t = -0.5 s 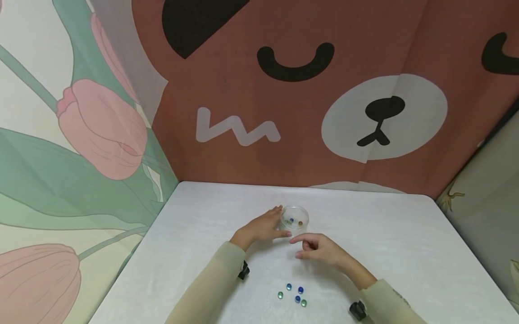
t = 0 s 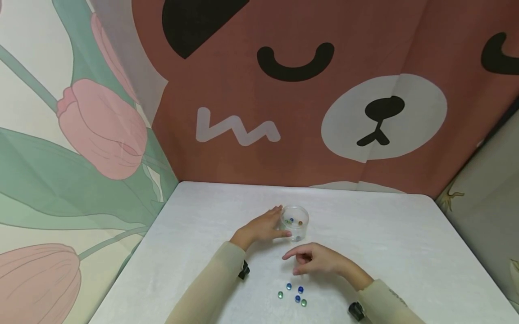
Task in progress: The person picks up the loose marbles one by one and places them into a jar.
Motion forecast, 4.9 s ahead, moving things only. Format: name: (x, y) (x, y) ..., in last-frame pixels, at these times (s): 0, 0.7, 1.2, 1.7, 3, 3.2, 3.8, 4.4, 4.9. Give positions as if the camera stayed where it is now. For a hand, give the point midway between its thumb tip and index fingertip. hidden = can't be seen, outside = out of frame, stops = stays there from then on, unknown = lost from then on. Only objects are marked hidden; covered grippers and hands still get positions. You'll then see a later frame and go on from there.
dark blue glass marble: (301, 290) (301, 290) (301, 290) (301, 290) (297, 277) (297, 270) (296, 254) (298, 234) (300, 223)
right hand: (291, 266) (297, 280) (300, 287) (302, 291) (299, 281) (298, 273) (298, 256) (300, 236) (302, 225)

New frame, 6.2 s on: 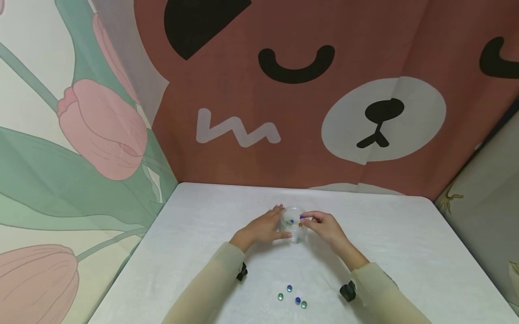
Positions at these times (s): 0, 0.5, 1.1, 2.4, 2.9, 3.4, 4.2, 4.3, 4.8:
right hand: (304, 219) (303, 216) (302, 218) (306, 254) (310, 277) (309, 294) (306, 304) stops

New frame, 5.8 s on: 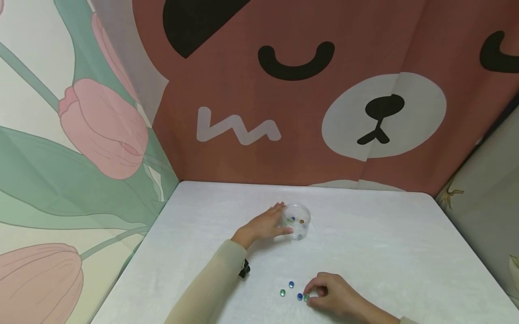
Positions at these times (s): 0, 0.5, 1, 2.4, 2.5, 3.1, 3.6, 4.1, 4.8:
green glass marble: (307, 298) (306, 292) (305, 282) (303, 242) (303, 240) (304, 228) (305, 219) (304, 215) (302, 214)
right hand: (308, 300) (308, 295) (307, 284) (305, 244) (305, 242) (306, 231) (306, 219) (306, 215) (304, 213)

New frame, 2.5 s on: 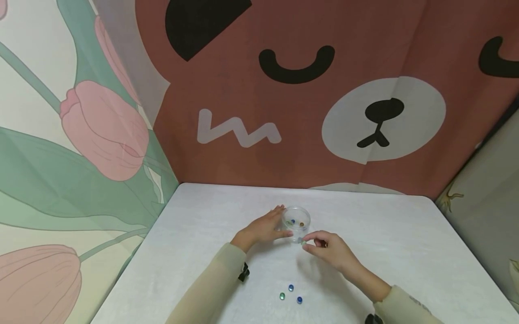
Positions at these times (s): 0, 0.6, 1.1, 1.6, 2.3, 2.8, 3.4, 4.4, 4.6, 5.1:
green glass marble: (303, 242) (304, 231) (304, 221) (303, 218) (301, 216) hidden hidden hidden hidden hidden
right hand: (305, 245) (306, 233) (306, 221) (306, 217) (304, 215) (305, 213) (306, 215) (306, 230) (303, 239) (296, 257)

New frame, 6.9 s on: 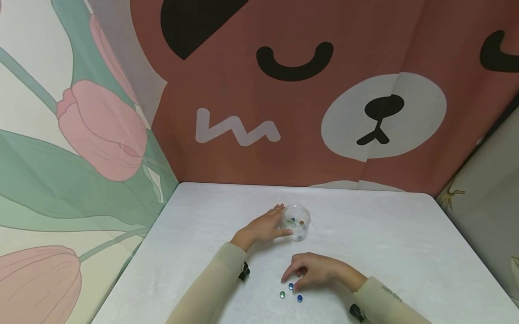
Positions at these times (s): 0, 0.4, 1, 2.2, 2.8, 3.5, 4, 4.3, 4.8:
light blue glass marble: (291, 286) (291, 286) (291, 285) (290, 281) (290, 266) (294, 244) (296, 233) (298, 226) (300, 221)
right hand: (291, 287) (292, 288) (292, 289) (292, 282) (292, 269) (296, 246) (298, 234) (300, 227) (302, 220)

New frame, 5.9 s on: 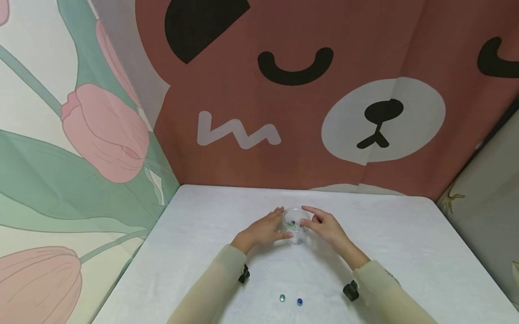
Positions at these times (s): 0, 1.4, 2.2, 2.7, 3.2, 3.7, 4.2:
right hand: (304, 214) (302, 253) (298, 289) (299, 303) (299, 305) (301, 307) (302, 308)

